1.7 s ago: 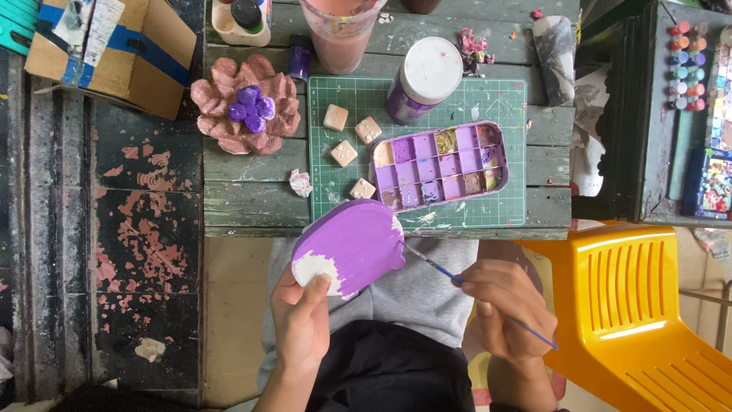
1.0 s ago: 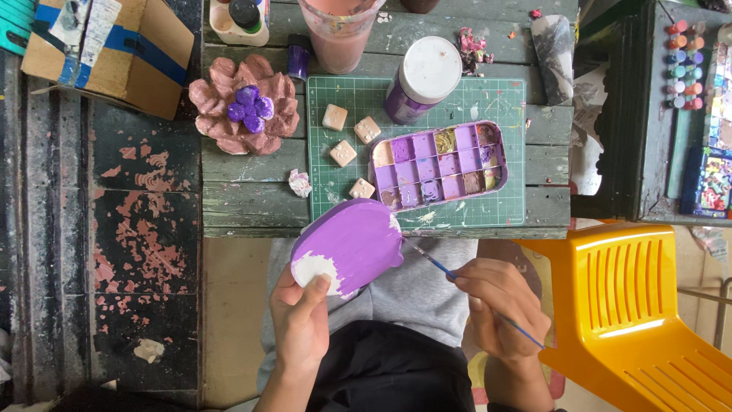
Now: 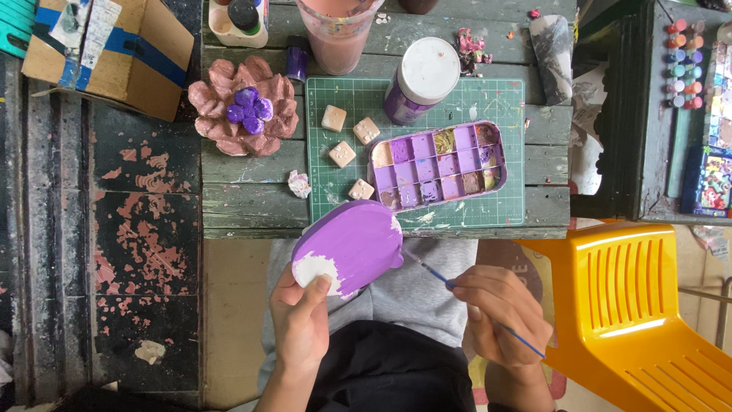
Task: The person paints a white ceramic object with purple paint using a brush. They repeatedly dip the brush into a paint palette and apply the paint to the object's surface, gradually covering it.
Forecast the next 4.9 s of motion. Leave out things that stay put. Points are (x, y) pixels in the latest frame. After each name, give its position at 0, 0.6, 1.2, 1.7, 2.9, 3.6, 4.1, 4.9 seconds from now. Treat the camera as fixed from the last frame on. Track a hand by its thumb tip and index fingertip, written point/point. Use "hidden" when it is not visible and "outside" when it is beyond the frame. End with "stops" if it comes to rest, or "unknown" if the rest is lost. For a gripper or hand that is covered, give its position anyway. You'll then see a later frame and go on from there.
purple and white ceramic dish: (348, 248) (349, 250) (345, 250) (345, 250) (310, 253) (314, 248) stops
blue-handled paintbrush: (469, 298) (475, 295) (463, 286) (458, 288) (451, 202) (438, 159) (449, 155) (425, 134)
left hand: (324, 278)/(321, 251) (323, 280)/(320, 252) (322, 279)/(317, 252) (321, 281)/(315, 260) (285, 281)/(283, 258) (290, 275)/(289, 253) stops
right hand: (470, 292)/(467, 287) (475, 288)/(470, 282) (462, 278)/(460, 274) (458, 282)/(450, 276) (450, 192)/(443, 190) (437, 154)/(434, 152) (446, 149)/(441, 149) (418, 131)/(419, 131)

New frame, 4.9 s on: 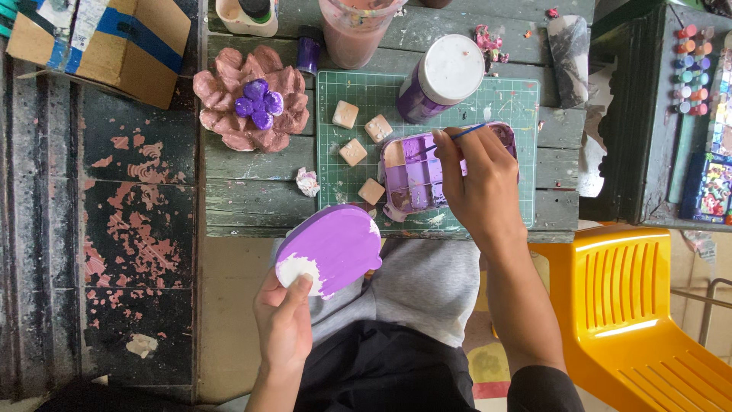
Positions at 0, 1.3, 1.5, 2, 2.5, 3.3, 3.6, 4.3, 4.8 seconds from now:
blue-handled paintbrush: (450, 138) (459, 283) (451, 286) (458, 267) (463, 268) (471, 274) (468, 274) (452, 295) (454, 292)
left hand: (303, 278)/(302, 257) (314, 283)/(310, 259) (315, 281)/(311, 260) (315, 281)/(312, 258) (313, 282)/(311, 257) (316, 284)/(313, 257) stops
right hand: (442, 135)/(443, 136) (449, 266)/(446, 262) (446, 274)/(442, 271) (454, 256)/(454, 255) (458, 258)/(457, 258) (471, 263)/(466, 263) (469, 263)/(464, 263) (445, 292)/(439, 278) (451, 286)/(443, 274)

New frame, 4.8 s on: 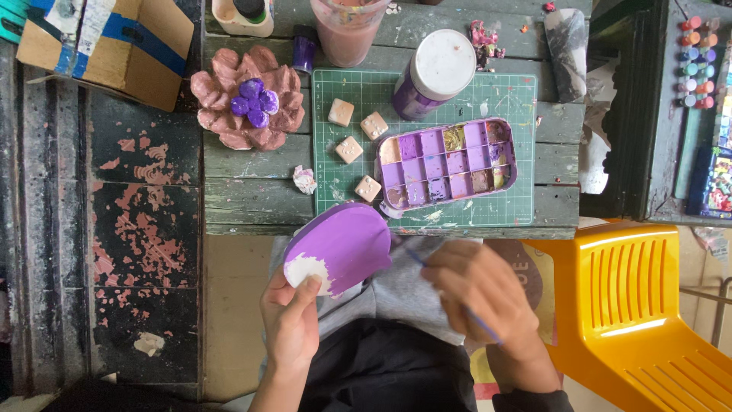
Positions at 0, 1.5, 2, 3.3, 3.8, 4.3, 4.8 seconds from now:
purple and white ceramic dish: (337, 250) (336, 251) (337, 254) (325, 264) (322, 264) (328, 256) (348, 241)
blue-handled paintbrush: (444, 287) (465, 281) (466, 271) (480, 323) (472, 341) (470, 332) (449, 266)
left hand: (313, 280)/(309, 257) (311, 280)/(309, 254) (311, 281)/(310, 257) (296, 289)/(302, 255) (291, 287)/(302, 257) (298, 280)/(307, 256) (319, 265)/(313, 247)
right hand: (441, 281)/(432, 268) (460, 270)/(456, 267) (467, 262)/(461, 257) (478, 318)/(467, 307) (464, 344)/(458, 329) (466, 334)/(458, 321) (453, 260)/(450, 253)

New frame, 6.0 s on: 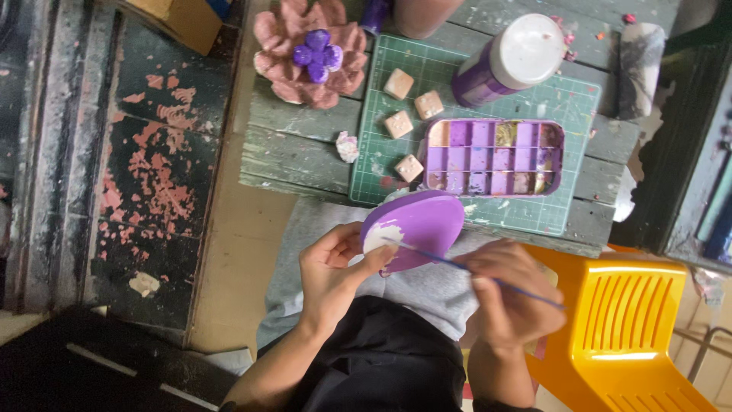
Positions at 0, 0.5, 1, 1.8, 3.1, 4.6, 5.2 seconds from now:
purple and white ceramic dish: (412, 231) (398, 242) (402, 264) (415, 263) (414, 257) (419, 265) (420, 269)
blue-handled paintbrush: (471, 270) (523, 178) (517, 166) (515, 157) (475, 285) (488, 303) (466, 284)
left hand: (387, 253)/(376, 229) (366, 259)/(366, 234) (373, 280)/(367, 255) (395, 277)/(389, 257) (397, 275)/(387, 251) (397, 283)/(388, 257) (391, 288)/(383, 259)
right hand: (475, 271)/(479, 265) (526, 176)/(527, 171) (514, 160)/(515, 155) (512, 154)/(514, 150) (479, 284)/(475, 278) (489, 302)/(489, 294) (471, 292)/(476, 276)

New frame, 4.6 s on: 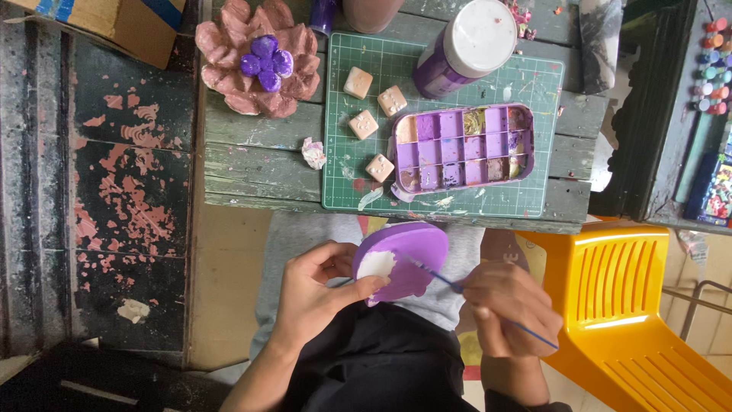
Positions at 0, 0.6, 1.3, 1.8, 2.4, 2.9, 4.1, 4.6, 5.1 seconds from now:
purple and white ceramic dish: (400, 262) (402, 266) (404, 267) (397, 256) (397, 252) stops
blue-handled paintbrush: (471, 294) (449, 277) (449, 290) (463, 299) (435, 320) (451, 300) (428, 317) (445, 310) (447, 306)
right hand: (473, 293)/(472, 285) (454, 284)/(458, 267) (463, 305)/(459, 287) (463, 295)/(460, 291) (446, 310)/(442, 307) (449, 303)/(447, 295) (435, 316)/(433, 302) (443, 311)/(444, 298) (445, 311)/(442, 299)

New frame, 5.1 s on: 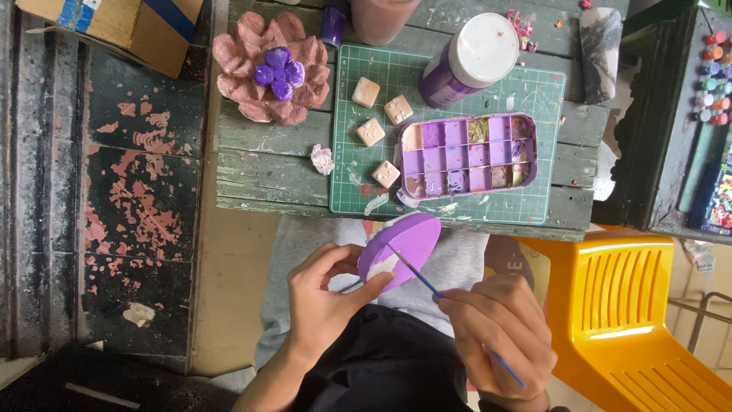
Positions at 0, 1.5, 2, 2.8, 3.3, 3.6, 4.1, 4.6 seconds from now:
blue-handled paintbrush: (452, 310) (438, 327) (435, 329) (456, 305) (454, 311) (445, 322) (440, 321) (464, 305)
right hand: (450, 315)/(447, 303) (432, 326)/(435, 314) (437, 325)/(436, 312) (451, 308)/(452, 298) (450, 312)/(450, 297) (443, 326)/(441, 307) (451, 328)/(446, 308) (460, 308)/(456, 291)

